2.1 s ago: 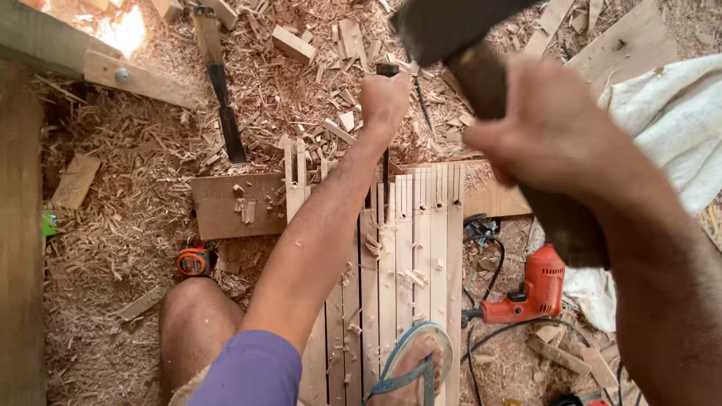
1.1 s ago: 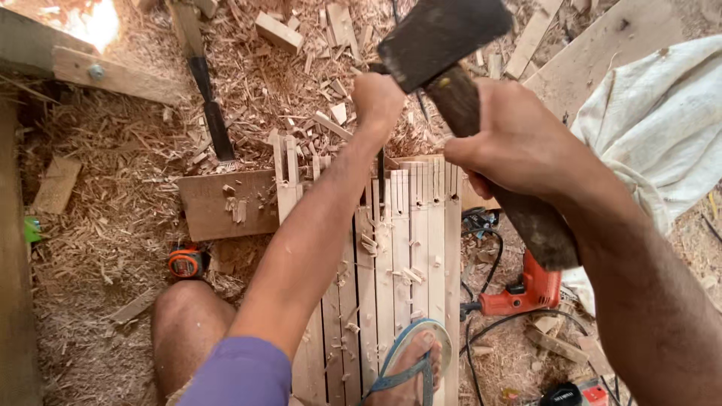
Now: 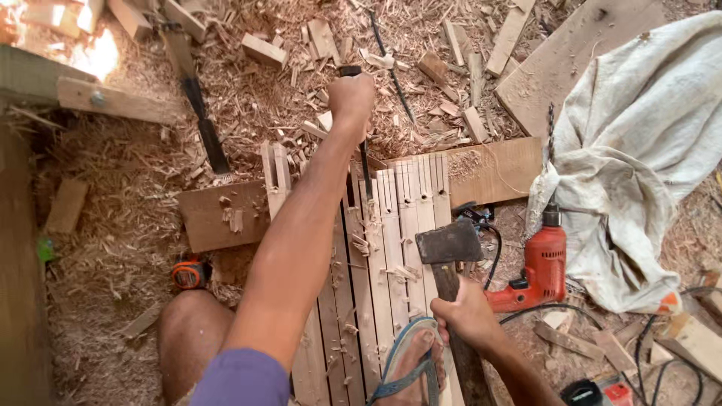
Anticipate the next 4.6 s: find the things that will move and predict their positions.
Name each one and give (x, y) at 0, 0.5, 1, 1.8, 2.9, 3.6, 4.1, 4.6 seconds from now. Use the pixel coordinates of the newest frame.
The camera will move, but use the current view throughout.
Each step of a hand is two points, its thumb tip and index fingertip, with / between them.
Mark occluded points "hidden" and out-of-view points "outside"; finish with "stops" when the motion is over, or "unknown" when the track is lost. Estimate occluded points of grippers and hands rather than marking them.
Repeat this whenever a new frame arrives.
hatchet with dark head and wooden handle: (450, 289) (447, 289) (447, 281) (449, 287) (457, 300) stops
narrow chisel with wooden handle: (359, 131) (369, 149) (318, 174) (346, 107) (357, 131) (350, 120) (359, 130) (363, 124)
left hand: (369, 88)/(369, 89) (392, 82)/(391, 78) (330, 115)/(328, 133) (371, 41)/(372, 60) (380, 80)/(382, 89) (370, 68)/(372, 80) (383, 81)/(381, 87) (383, 71)/(382, 78)
right hand: (436, 304)/(438, 303) (430, 295)/(435, 299) (429, 289)/(436, 293) (434, 299)/(440, 299) (441, 312)/(447, 315) (444, 316)/(451, 323) stops

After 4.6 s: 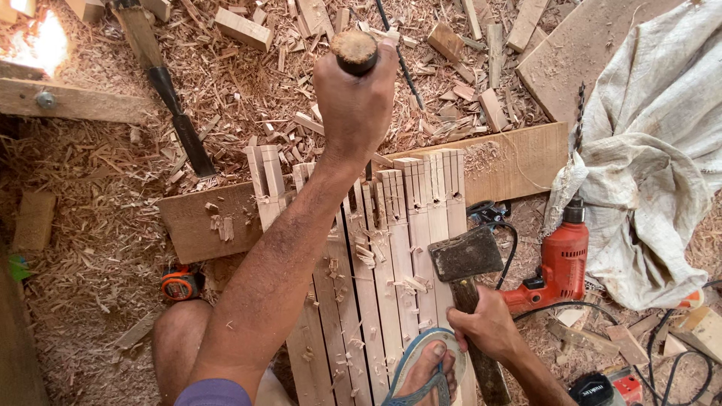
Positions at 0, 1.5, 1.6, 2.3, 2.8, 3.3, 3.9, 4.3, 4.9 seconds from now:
hatchet with dark head and wooden handle: (467, 301) (422, 7) (477, 38) (548, 234) (589, 270) (432, 191) (401, 75) (565, 25) (530, 26)
narrow chisel with wooden handle: (361, 109) (366, 123) (366, 122) (331, 161) (360, 177) (372, 161) (365, 132) (362, 115) (367, 112)
left hand: (385, 45)/(383, 52) (386, 63)/(384, 75) (387, 56)/(387, 67) (376, 90)/(374, 118) (387, 123)/(383, 148) (405, 117)/(395, 111) (399, 68)/(399, 76) (380, 31)/(382, 52) (391, 37)/(389, 55)
right hand: (451, 313)/(459, 319) (410, 42)/(422, 29) (408, 27)/(420, 26) (515, 249)/(524, 246) (540, 288)/(551, 263) (446, 217)/(485, 226) (417, 112)/(419, 98) outside outside/(440, 0)

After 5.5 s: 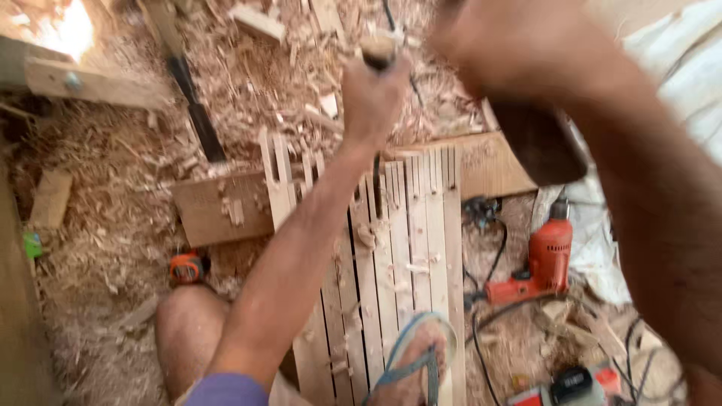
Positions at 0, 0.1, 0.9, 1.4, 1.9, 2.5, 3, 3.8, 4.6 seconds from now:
hatchet with dark head and wooden handle: (485, 56) (418, 72) (525, 53) (490, 47) (469, 144) (473, 292) (467, 278) (461, 260) (462, 264)
narrow chisel with wooden handle: (378, 122) (376, 137) (367, 115) (371, 126) (371, 129) (363, 133) (390, 226) (355, 143) (366, 192)
left hand: (403, 68)/(401, 81) (407, 82)/(408, 94) (380, 58)/(380, 70) (382, 65)/(381, 70) (379, 78)/(381, 81) (387, 88)/(384, 96) (429, 182)/(418, 217) (377, 76)/(373, 105) (391, 145)/(387, 168)
right hand: (416, 59)/(425, 73) (428, 109)/(435, 104) (467, 38)/(481, 51) (449, 56)/(470, 14) (455, 179)/(464, 167) (456, 308)/(463, 306) (451, 292)/(456, 294) (442, 266)/(448, 269) (442, 270)/(449, 278)

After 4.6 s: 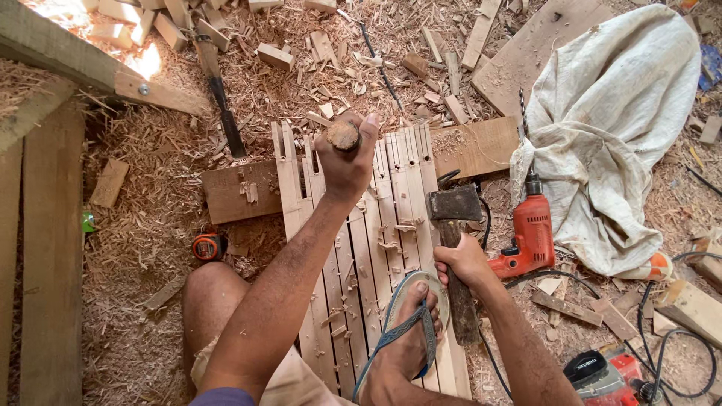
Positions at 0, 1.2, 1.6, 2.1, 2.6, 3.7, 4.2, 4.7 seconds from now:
hatchet with dark head and wooden handle: (452, 245) (429, 155) (408, 148) (401, 149) (461, 233) (456, 234) (547, 259) (453, 249)
narrow chisel with wooden handle: (354, 161) (376, 151) (373, 158) (366, 159) (378, 187) (376, 206) (385, 193) (379, 198)
left hand: (370, 121)/(369, 141) (404, 113)/(396, 128) (408, 121)/(401, 131) (415, 152)/(407, 144) (399, 160)/(393, 169) (404, 183)/(389, 194) (416, 194)/(405, 199) (397, 169)/(394, 185)
right hand: (435, 253)/(441, 259) (425, 185)/(434, 149) (407, 163)/(418, 141) (408, 164)/(419, 148) (443, 244)/(451, 244) (437, 245)/(444, 242) (446, 239)/(448, 241) (434, 260)/(441, 252)

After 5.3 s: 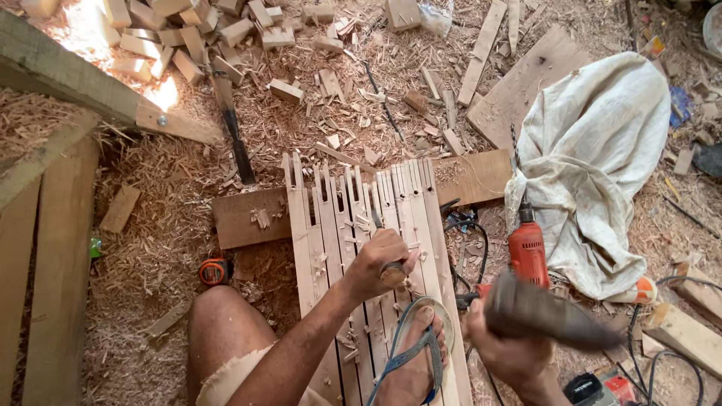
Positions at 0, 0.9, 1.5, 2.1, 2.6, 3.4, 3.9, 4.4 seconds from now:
hatchet with dark head and wooden handle: (525, 318) (440, 313) (445, 321) (445, 317) (454, 316) (579, 315) (451, 286) (518, 316)
narrow chisel with wooden handle: (384, 246) (380, 224) (378, 240) (331, 169) (371, 201) (379, 213) (375, 158) (379, 224)
left hand: (415, 257)/(400, 266) (407, 201)/(396, 218) (396, 268)/(399, 270) (341, 131)/(342, 148) (396, 184)/(392, 201) (413, 207)/(400, 219) (402, 145)/(390, 160) (405, 217)/(391, 226)
right hand: (480, 293)/(494, 291) (424, 317)/(434, 309) (426, 325)/(429, 332) (426, 322)/(429, 328) (434, 314)/(438, 316) (447, 270)/(454, 267) (431, 294)/(441, 281) (443, 289)/(450, 285)

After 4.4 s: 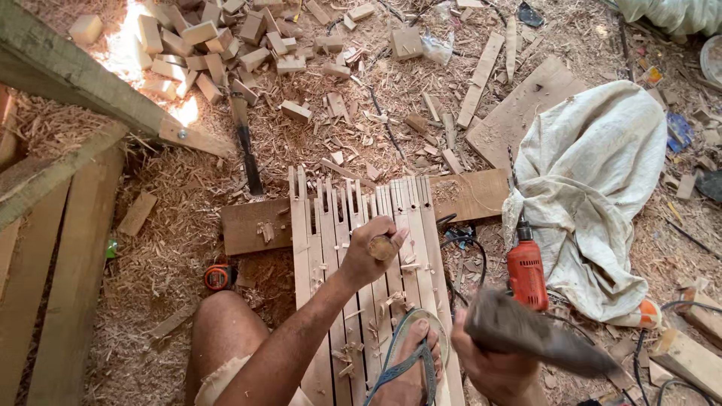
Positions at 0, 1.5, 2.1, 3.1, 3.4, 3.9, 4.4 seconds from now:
hatchet with dark head and wooden handle: (513, 336) (452, 302) (425, 356) (436, 358) (465, 330) (413, 228) (413, 219)
narrow chisel with wooden handle: (378, 239) (372, 176) (375, 263) (348, 207) (359, 219) (374, 223) (374, 214)
left hand: (403, 234)/(390, 242) (397, 161)/(392, 169) (398, 271)/(383, 276) (362, 182)/(360, 197) (385, 194)/(382, 213) (409, 200)/(403, 198) (408, 200)/(408, 197)
right hand: (439, 306)/(446, 302) (433, 307)/(447, 307) (414, 367)/(419, 350) (423, 371)/(426, 370) (442, 330)/(455, 329) (415, 245)/(426, 229) (414, 239)/(427, 228)

